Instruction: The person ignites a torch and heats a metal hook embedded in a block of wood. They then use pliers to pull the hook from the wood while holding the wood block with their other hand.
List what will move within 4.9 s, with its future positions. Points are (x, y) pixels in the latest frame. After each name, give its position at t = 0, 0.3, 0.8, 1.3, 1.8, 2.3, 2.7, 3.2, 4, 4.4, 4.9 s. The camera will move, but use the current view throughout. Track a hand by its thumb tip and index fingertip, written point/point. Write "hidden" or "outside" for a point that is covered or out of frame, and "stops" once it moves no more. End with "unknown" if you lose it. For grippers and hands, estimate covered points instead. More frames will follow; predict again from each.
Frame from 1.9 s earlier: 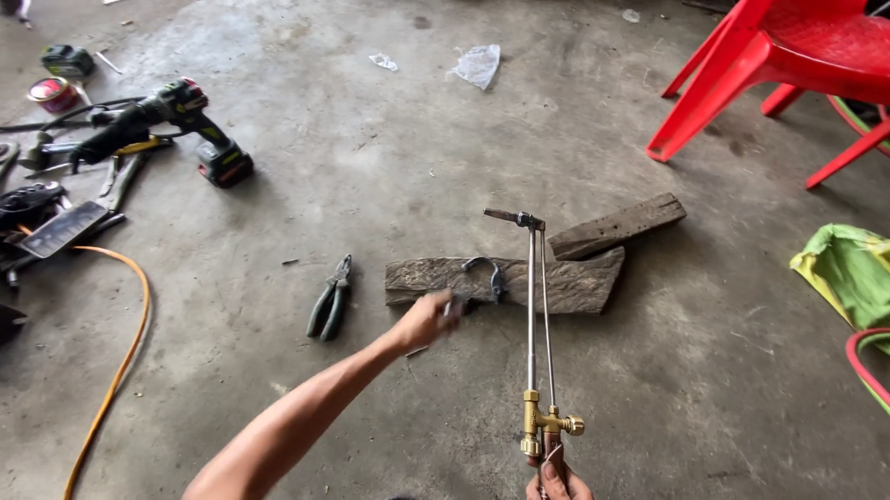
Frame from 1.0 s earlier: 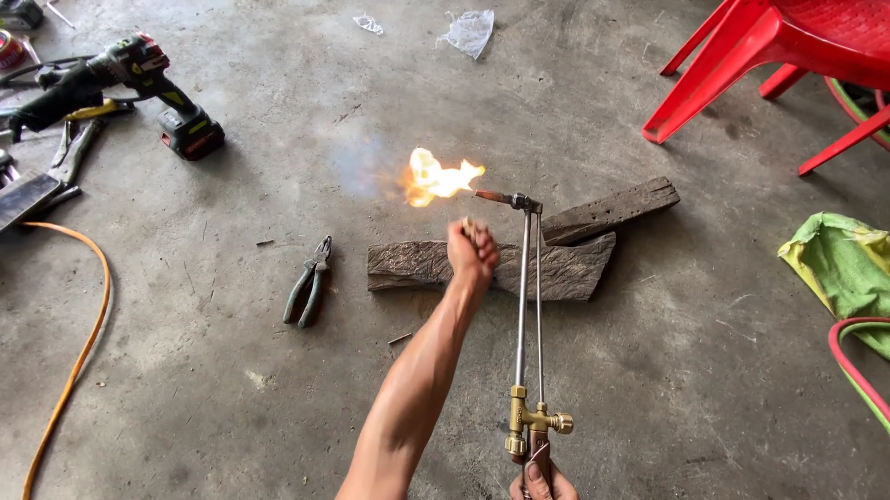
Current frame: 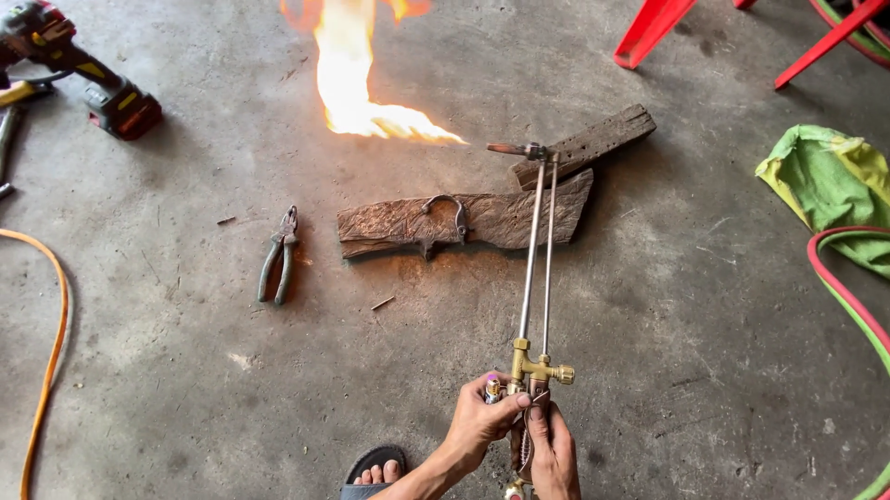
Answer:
small purple lighter: (492, 389) (491, 393) (493, 395) (514, 340) (498, 340) (504, 348) (509, 347) (507, 352) stops
left hand: (526, 392)/(517, 395) (519, 392)/(523, 397) (527, 396)/(519, 400) (534, 351)/(538, 340) (519, 347)/(525, 345) (522, 353)/(528, 344) (528, 352)/(533, 343) (527, 355)/(530, 341) (528, 357)/(530, 346) stops
right hand: (535, 409)/(525, 395) (539, 413)/(530, 400) (540, 415)/(533, 401) (537, 424)/(538, 429) (512, 400)/(507, 413) (521, 419)/(530, 444) (523, 413)/(536, 428) (527, 417)/(539, 443) (525, 410)/(541, 431) stops

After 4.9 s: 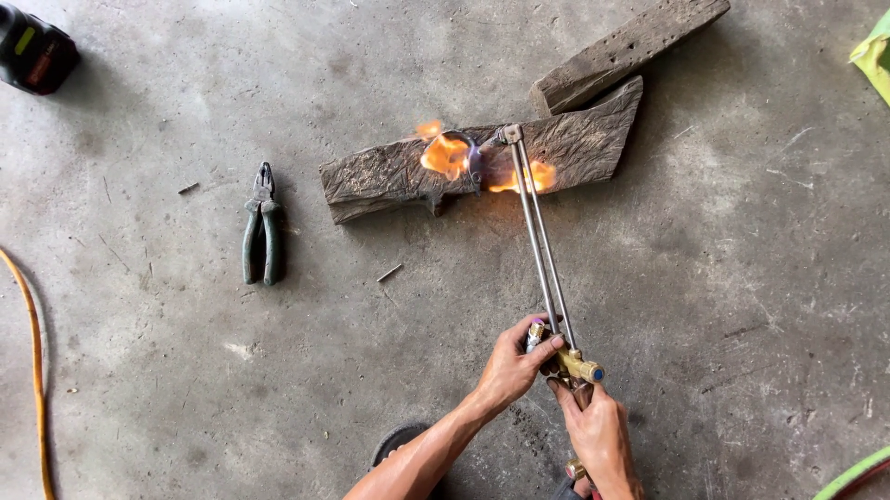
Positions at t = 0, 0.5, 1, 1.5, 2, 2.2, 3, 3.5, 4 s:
right hand: (554, 385)/(575, 398) (552, 381)/(573, 386) (551, 381)/(573, 389) (550, 381)/(574, 382) (551, 380)/(573, 380) (550, 381)/(573, 382) (556, 384)/(582, 385) (556, 388)/(580, 397) (556, 375)/(581, 377)

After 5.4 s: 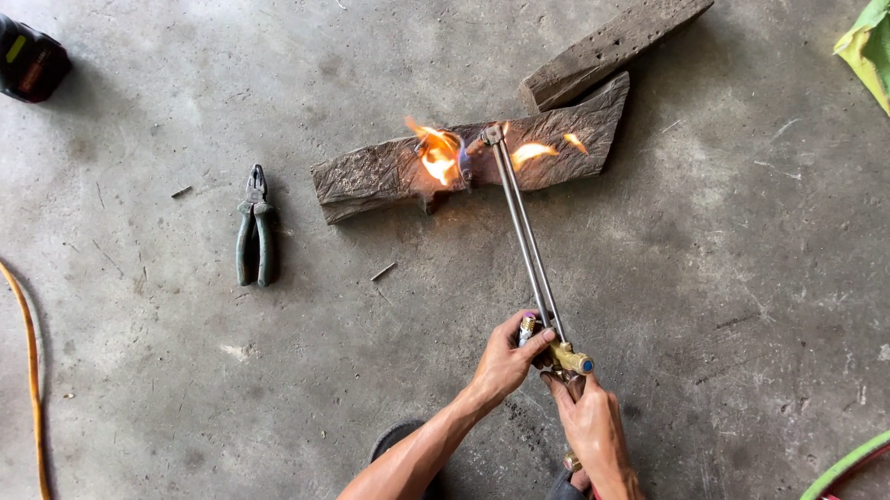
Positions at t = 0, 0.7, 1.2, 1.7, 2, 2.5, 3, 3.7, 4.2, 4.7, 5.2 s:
gas cutting torch: (556, 336) (554, 316) (556, 334) (551, 314) (555, 321) (555, 336) (555, 336) (555, 328) (553, 317) (555, 334) (554, 322)
small purple lighter: (526, 329) (524, 309) (526, 325) (521, 306) (524, 314) (524, 329) (525, 329) (525, 319) (521, 309) (524, 326) (524, 315)
left hand: (553, 331)/(550, 322) (552, 312)/(549, 300) (554, 328)/(550, 320) (549, 309)/(545, 300) (552, 316)/(550, 309) (553, 330)/(549, 325) (553, 331)/(550, 325) (551, 323)/(550, 315) (551, 312)/(547, 307) (552, 328)/(549, 324) (553, 317)/(549, 312)
right hand: (548, 378)/(574, 375) (546, 360)/(571, 361) (548, 376)/(572, 373) (541, 357)/(564, 351) (544, 364)/(570, 361) (545, 380)/(570, 373) (545, 378)/(571, 369) (544, 372)/(568, 363) (542, 360)/(568, 351) (544, 378)/(568, 367) (544, 366)/(567, 357)

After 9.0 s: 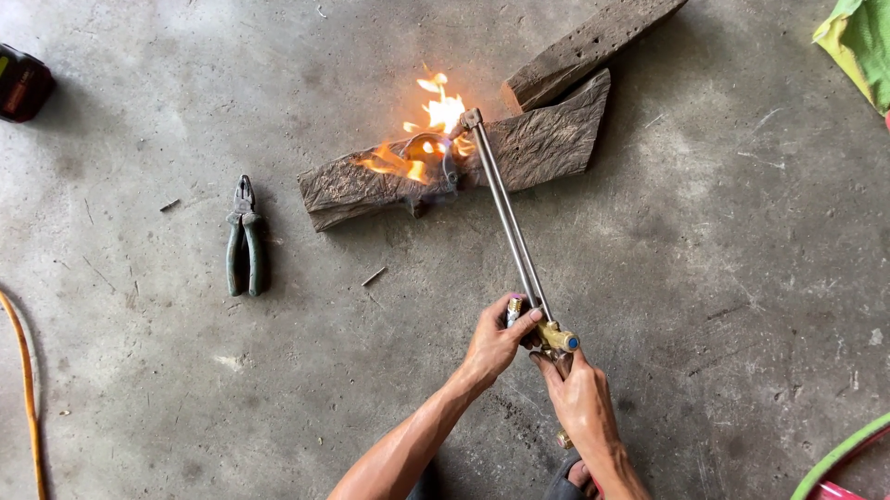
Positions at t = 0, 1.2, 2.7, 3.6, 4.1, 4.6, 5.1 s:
gas cutting torch: (544, 317) (544, 315) (540, 311) (567, 330) (599, 303) (588, 294) (589, 322)
small purple lighter: (513, 310) (512, 309) (511, 305) (538, 339) (552, 425) hidden hidden
left hand: (541, 313)/(538, 310) (541, 312)/(539, 309) (538, 307)/(536, 305) (563, 325)/(557, 323) (561, 375)/(552, 351) (582, 448)/(579, 422) (615, 476)/(593, 468)
right hand: (537, 362)/(562, 353) (536, 361)/(558, 349) (534, 358)/(555, 342) (545, 374)/(568, 371) (583, 346)/(578, 347) (565, 330)/(567, 320) (581, 364)/(572, 357)

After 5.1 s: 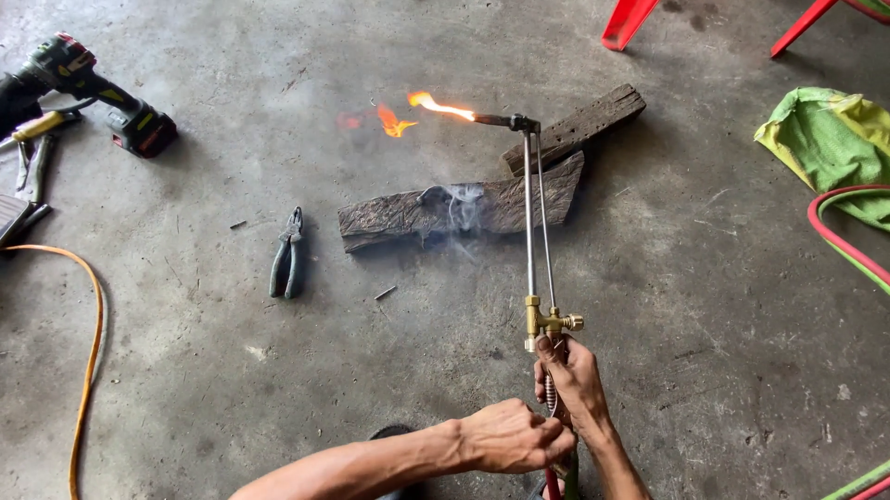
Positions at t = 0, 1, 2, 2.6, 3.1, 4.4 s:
gas cutting torch: (544, 314) (647, 312) (652, 294) stops
green-handled pliers: (288, 251) (288, 251) (288, 251) (288, 251) (282, 269) (452, 271)
straight wooden block with holes: (576, 129) (576, 129) (579, 122) (403, 81) (372, 142) (427, 184)
curved metal hook: (446, 193) (446, 193) (446, 193) (446, 193) (446, 193) (452, 212)
left hand: (562, 447)/(546, 441) (345, 337)/(341, 325) (540, 155)/(527, 132) (345, 140)/(368, 150) (322, 197)/(329, 162) (373, 242)/(380, 195)
right hand: (537, 348)/(536, 353) (618, 332)/(626, 337) (603, 403)/(625, 400) (450, 298)/(459, 306) (244, 290)/(279, 261) (436, 299)/(469, 270)

